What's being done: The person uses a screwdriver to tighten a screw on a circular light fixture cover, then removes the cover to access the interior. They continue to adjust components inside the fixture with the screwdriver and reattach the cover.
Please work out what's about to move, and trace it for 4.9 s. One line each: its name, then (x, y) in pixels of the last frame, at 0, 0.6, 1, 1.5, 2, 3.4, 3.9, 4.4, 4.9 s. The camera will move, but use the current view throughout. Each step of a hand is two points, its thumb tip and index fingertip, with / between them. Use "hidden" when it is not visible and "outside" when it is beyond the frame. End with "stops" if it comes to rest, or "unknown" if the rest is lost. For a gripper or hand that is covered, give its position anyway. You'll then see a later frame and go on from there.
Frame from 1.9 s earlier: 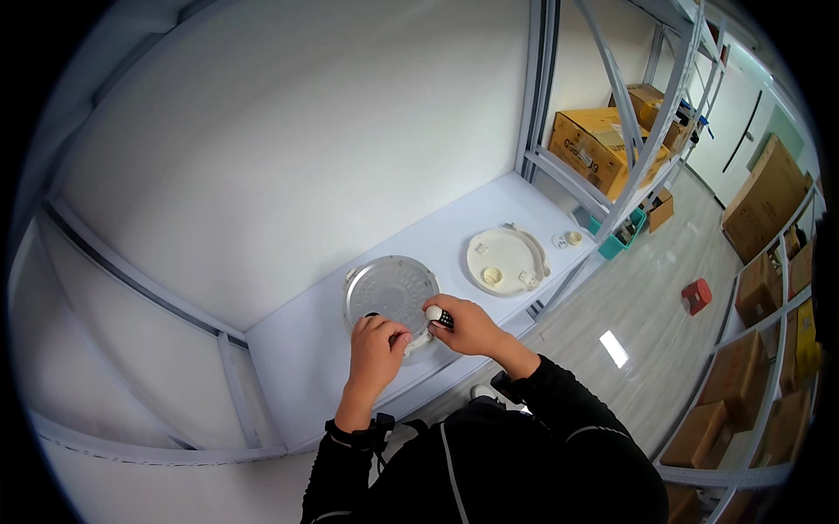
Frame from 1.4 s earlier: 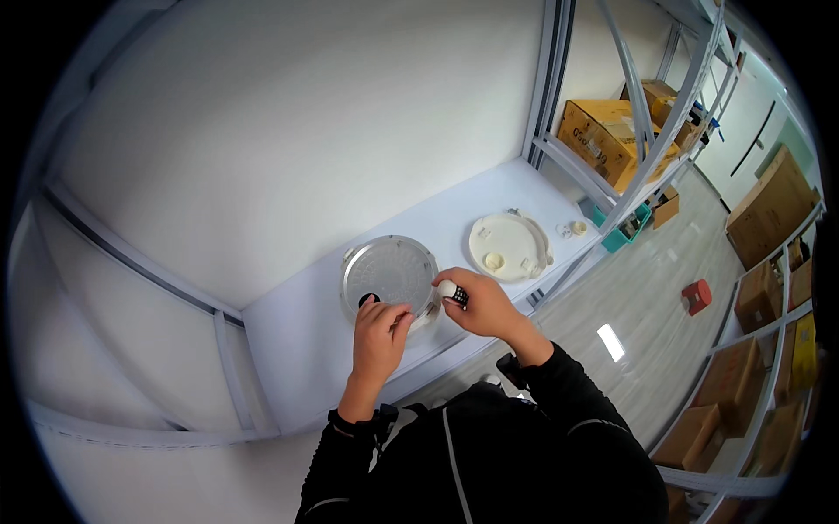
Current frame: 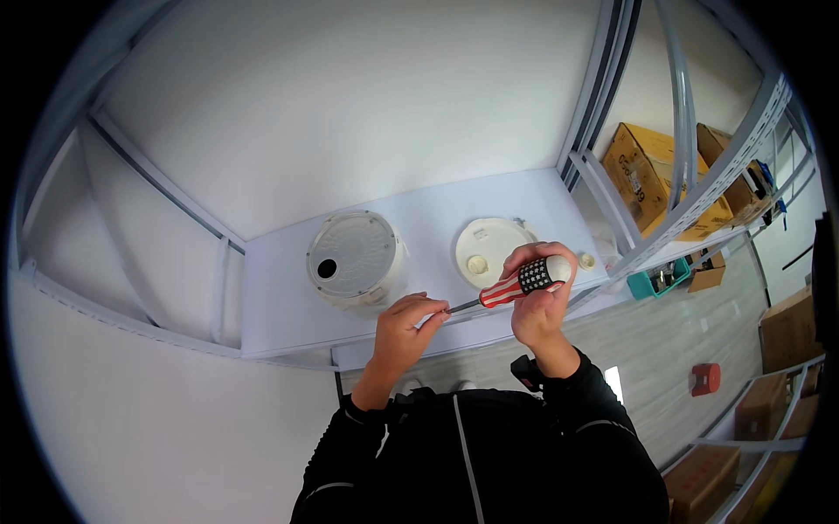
stars-and-stripes handle screwdriver: (511, 287) (499, 276) (453, 275) (371, 267) (362, 265) (342, 267) (347, 266) (342, 263) (333, 257)
left hand: (446, 314)/(443, 304) (447, 315)/(443, 303) (421, 317)/(418, 300) (374, 296)/(372, 283) stops
right hand: (538, 299)/(538, 244) (489, 284)/(519, 222) (440, 295)/(470, 216) (366, 283)/(377, 226) (354, 279)/(365, 229) (338, 273)/(345, 233) (342, 272)/(346, 233) (338, 269)/(341, 229) (329, 266)/(331, 221)

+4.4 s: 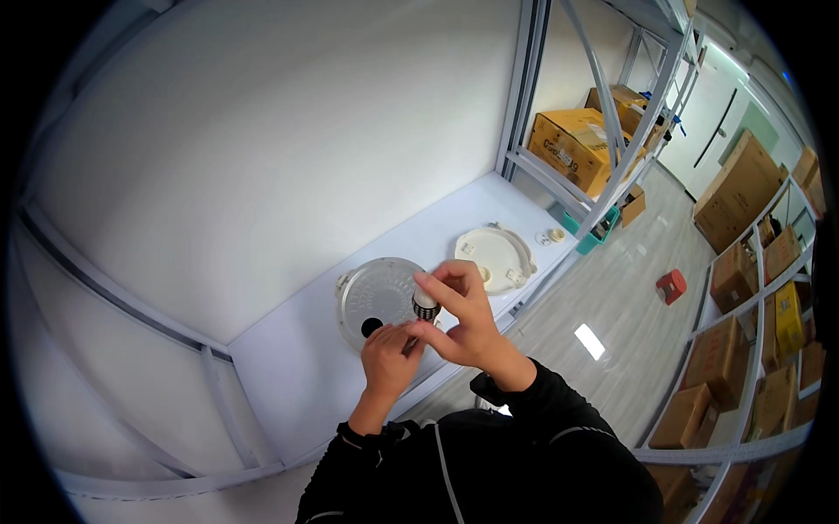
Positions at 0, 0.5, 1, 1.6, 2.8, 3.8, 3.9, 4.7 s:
stars-and-stripes handle screwdriver: (425, 308) (418, 305) (417, 304) (420, 304) (418, 308) (424, 299) (430, 291) (439, 299)
left hand: (424, 338)/(417, 328) (423, 338)/(417, 328) (422, 338)/(417, 327) (423, 337)/(416, 331) (422, 338)/(417, 328) (421, 339)/(416, 331) (421, 339)/(416, 331) (401, 354)/(402, 344)
right hand: (416, 318)/(415, 275) (410, 317)/(408, 269) (411, 323)/(411, 274) (413, 316)/(409, 265) (416, 323)/(409, 275) (421, 310)/(421, 256) (425, 307)/(428, 253) (442, 309)/(416, 282)

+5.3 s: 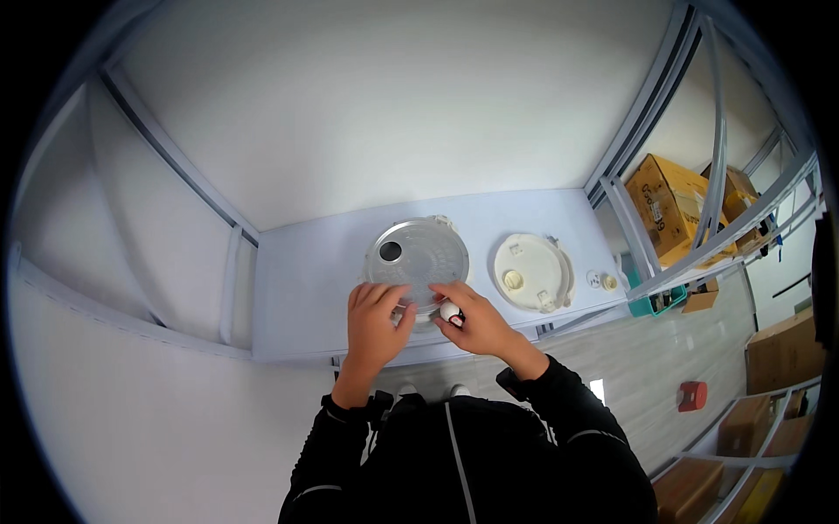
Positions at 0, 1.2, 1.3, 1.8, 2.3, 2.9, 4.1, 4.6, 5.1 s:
stars-and-stripes handle screwdriver: (451, 313) (563, 316) (568, 319) (568, 317) (569, 318) (548, 290) (489, 266) (480, 268) (460, 259)
left hand: (408, 306)/(408, 289) (447, 302)/(443, 295) (455, 308)/(452, 300) (472, 331)/(473, 326) (480, 328)/(481, 317) (481, 331)/(486, 313) (446, 308)/(441, 279) (448, 308)/(444, 285) (449, 306)/(445, 288)
right hand: (440, 322)/(432, 289) (569, 309)/(573, 280) (579, 315)/(581, 284) (592, 318)/(592, 283) (595, 316)/(591, 283) (532, 301)/(573, 237) (471, 275)/(509, 210) (462, 280)/(489, 215) (458, 273)/(465, 215)

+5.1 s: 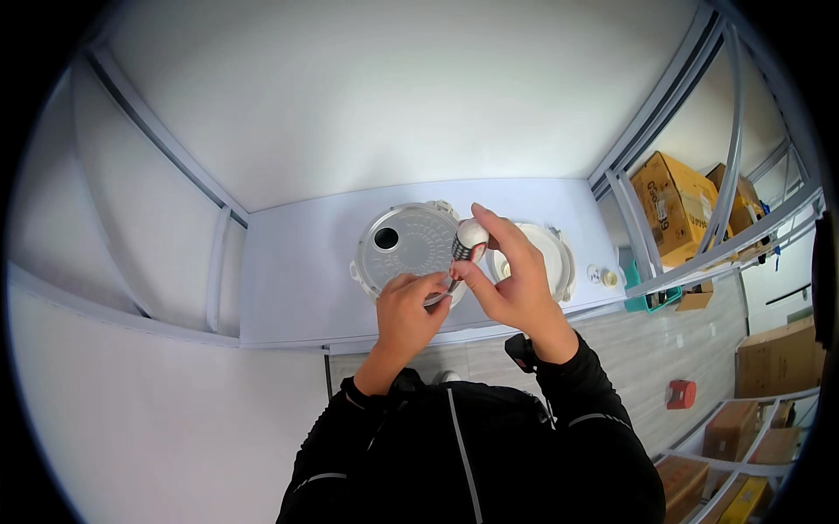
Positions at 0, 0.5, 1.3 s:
right hand: (460, 268)/(471, 206) (454, 267)/(466, 205) (451, 284)/(456, 224)

